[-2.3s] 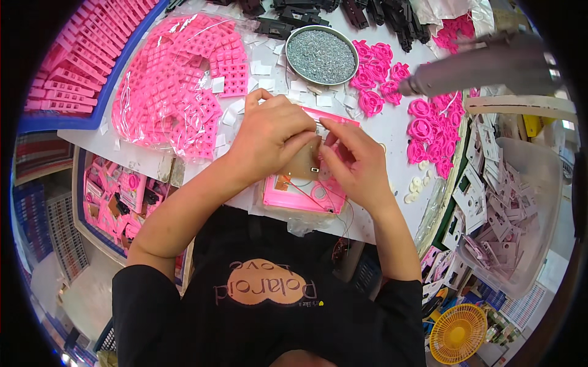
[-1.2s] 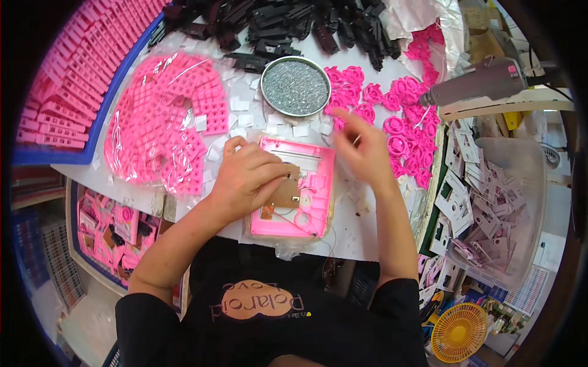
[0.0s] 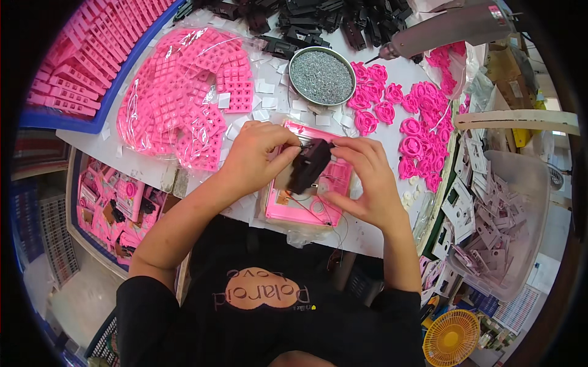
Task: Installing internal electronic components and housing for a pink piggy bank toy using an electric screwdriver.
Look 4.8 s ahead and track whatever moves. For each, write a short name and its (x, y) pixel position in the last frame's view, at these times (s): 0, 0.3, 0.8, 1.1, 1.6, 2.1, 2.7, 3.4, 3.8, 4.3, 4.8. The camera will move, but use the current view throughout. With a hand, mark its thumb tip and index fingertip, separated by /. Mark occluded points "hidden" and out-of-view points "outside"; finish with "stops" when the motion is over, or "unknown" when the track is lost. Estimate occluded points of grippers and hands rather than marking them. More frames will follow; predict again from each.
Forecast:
grey electric screwdriver: (446, 31) (446, 31) (446, 31) (446, 31) (446, 31) (446, 31) (446, 31) (450, 66) (456, 133) (451, 220) (452, 206)
brown circuit board with wires: (289, 179) (291, 175) (294, 178) (291, 176) (298, 156) (301, 155) (303, 158) (301, 178) stops
black plastic roller module: (310, 166) (311, 165) (310, 168) (306, 168) (303, 175) (297, 176) (297, 174) (312, 168) stops
left hand: (294, 152)/(294, 146) (293, 155)/(293, 148) (298, 161)/(300, 154) (295, 162)/(298, 154) (289, 166)/(294, 157) (293, 164)/(288, 162) (295, 162)/(288, 157) (325, 83)/(321, 79) (337, 111)/(328, 104) (310, 194)/(316, 188) (299, 165)/(294, 155)
right hand: (330, 189)/(330, 151) (329, 169)/(321, 138) (326, 184)/(323, 154) (320, 187)/(317, 156) (318, 190)/(309, 164) (315, 191)/(308, 169) (317, 192)/(313, 167) (424, 60)/(419, 31) (415, 121)/(418, 85) (396, 236)/(426, 192) (407, 206)/(425, 167)

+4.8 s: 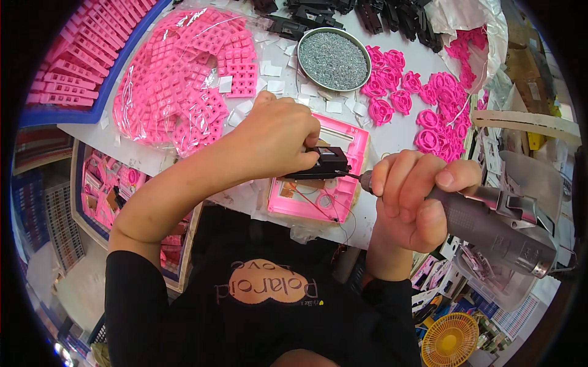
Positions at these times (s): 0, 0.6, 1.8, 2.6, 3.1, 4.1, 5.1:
grey electric screwdriver: (473, 220) (449, 209) (503, 121) (503, 121) (509, 117) (496, 209) (464, 132)
black plastic roller module: (317, 163) (311, 164) (314, 161) (326, 130) (331, 129) (331, 129) (338, 133)
left hand: (306, 155)/(301, 144) (297, 183)/(304, 153) (298, 180)/(302, 146) (306, 174)/(314, 127) (323, 68)/(320, 61) (335, 163)/(337, 161) (327, 145)/(332, 127)
right hand: (427, 221)/(450, 175) (367, 186)/(397, 150) (323, 175)/(329, 127) (341, 148)/(348, 127) (483, 123)/(505, 82) (465, 197)/(474, 151) (398, 104)/(410, 94)

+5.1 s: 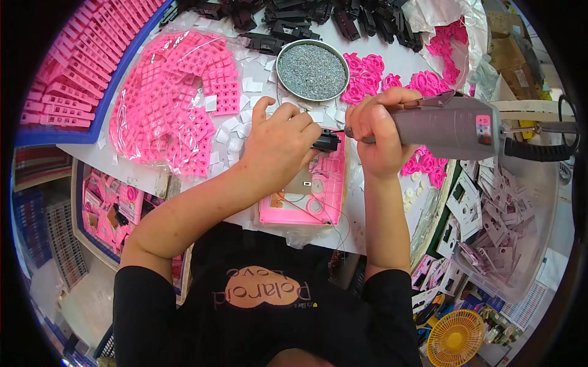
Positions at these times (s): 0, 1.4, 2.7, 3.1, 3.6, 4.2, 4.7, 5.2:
grey electric screwdriver: (436, 127) (484, 63) stops
pink piggy bank front panel: hidden hidden (94, 55) (255, 155) (275, 165) (269, 185) (294, 156) (283, 162)
printed Hello Kitty face card: hidden hidden hidden (465, 200) (492, 202) (275, 200) (278, 180) (268, 178)
left hand: (311, 154)/(313, 136) (299, 225)/(311, 193) (67, 120)/(66, 98) (210, 131)/(213, 98) (233, 153)/(247, 142) (251, 164)/(260, 159) (233, 176)/(229, 116) (262, 192)/(235, 118)
right hand: (370, 107)/(382, 97) (328, 178)/(336, 175) (397, 185)/(399, 178) (452, 193)/(465, 192) (481, 209)/(495, 212) (311, 210)/(298, 206) (308, 187)/(325, 144) (284, 209)/(303, 152)

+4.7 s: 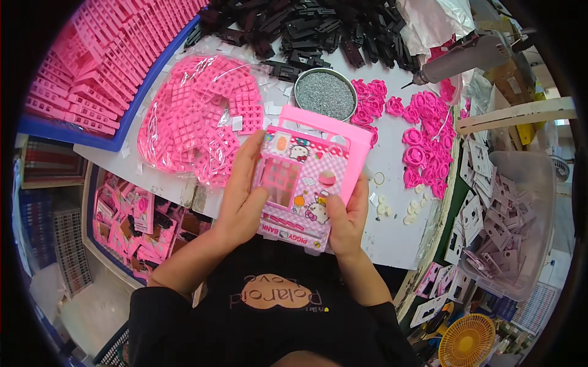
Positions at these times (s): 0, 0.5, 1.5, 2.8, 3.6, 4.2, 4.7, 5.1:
pink piggy bank front panel: (314, 170) (305, 174) (293, 175) (307, 166) (326, 191) (320, 188) stops
printed Hello Kitty face card: (300, 190) (292, 188) (284, 192) (297, 181) hidden hidden hidden hidden
small white plastic gear: hidden hidden hidden hidden hidden hidden (415, 205) (333, 230)
left hand: (260, 187)/(258, 134) (285, 202)/(264, 136) (250, 140)/(256, 141) (242, 123)/(257, 145) (274, 189)/(290, 176) (306, 215)/(326, 200) (303, 217)/(326, 200) (324, 230)/(322, 228)
right hand: (326, 195)/(340, 160) (307, 213)/(322, 167) (310, 235)/(317, 179) (315, 224)/(332, 184) (357, 197)/(354, 179) (347, 197)/(345, 181) (413, 207)/(417, 199) (333, 239)/(337, 219)

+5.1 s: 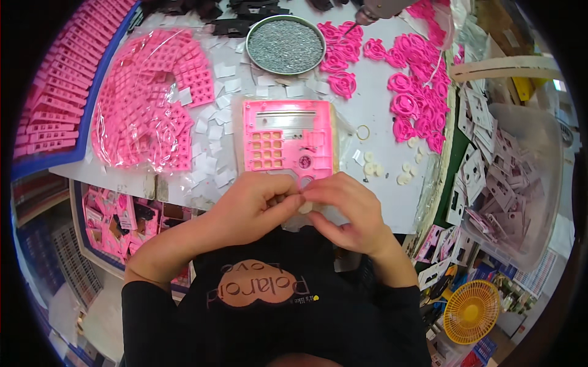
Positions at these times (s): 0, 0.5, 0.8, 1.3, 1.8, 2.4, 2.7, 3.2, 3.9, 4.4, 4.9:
grey electric screwdriver: (386, 6) (386, 6) (386, 6) (386, 6) (443, 39) (451, 218) (447, 202) (398, 179) (476, 125) (473, 90) (473, 90)
small white plastic gear: (305, 206) (305, 164) (304, 164) (303, 163) (303, 163) (303, 163) (303, 163) (303, 163) (303, 163) hidden hidden
pink keypad button grid: (195, 78) (195, 78) (195, 78) (195, 78) (195, 78) (195, 78) (195, 78) (195, 78) (212, 101) (271, 181) (257, 149)
left hand: (297, 204)/(296, 201) (277, 191)/(277, 177) (262, 157)/(260, 147) (277, 52)/(281, 50) (292, 77)/(284, 71) (300, 195)/(300, 189) (305, 190)/(304, 162) (300, 191)/(300, 178) (207, 113)/(205, 98) (233, 190)/(226, 155) (187, 150)/(179, 125)
right hand: (310, 213)/(309, 191) (317, 159)/(320, 152) (312, 156)/(315, 149) (330, 147)/(343, 138) (404, 45)/(369, 6) (386, 253)/(393, 201) (364, 197)/(375, 157) (306, 171)/(322, 154) (409, 127)/(452, 85) (280, 179)/(278, 159) (280, 158)/(278, 127)

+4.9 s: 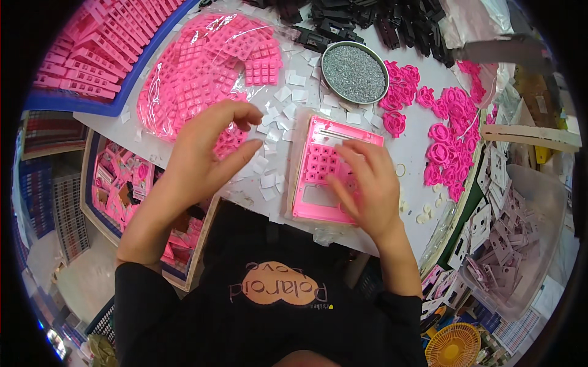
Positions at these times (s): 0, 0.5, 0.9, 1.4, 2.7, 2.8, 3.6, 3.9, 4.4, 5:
pink keypad button grid: (322, 163) (327, 172) (331, 178) (336, 186) hidden hidden hidden hidden hidden hidden
bunch of green wired circuit boards: hidden hidden hidden hidden (301, 333) (301, 332) (295, 347) (290, 350) (281, 349) (285, 355)
left hand: (256, 144)/(256, 118) outside outside (380, 91)/(383, 86) (379, 279)/(385, 276) (379, 277)/(385, 275) (380, 261)/(385, 257) (381, 270)/(385, 268) (377, 274)/(382, 271) (368, 295)/(376, 292)
right hand: (333, 176)/(341, 149) (296, 226)/(317, 164) (292, 229)/(311, 169) (343, 275)/(343, 272) (300, 330)/(302, 335) (298, 330)/(301, 337) (290, 357)/(290, 353) (285, 360)/(285, 357) (275, 362)/(274, 358) (270, 363)/(270, 360)

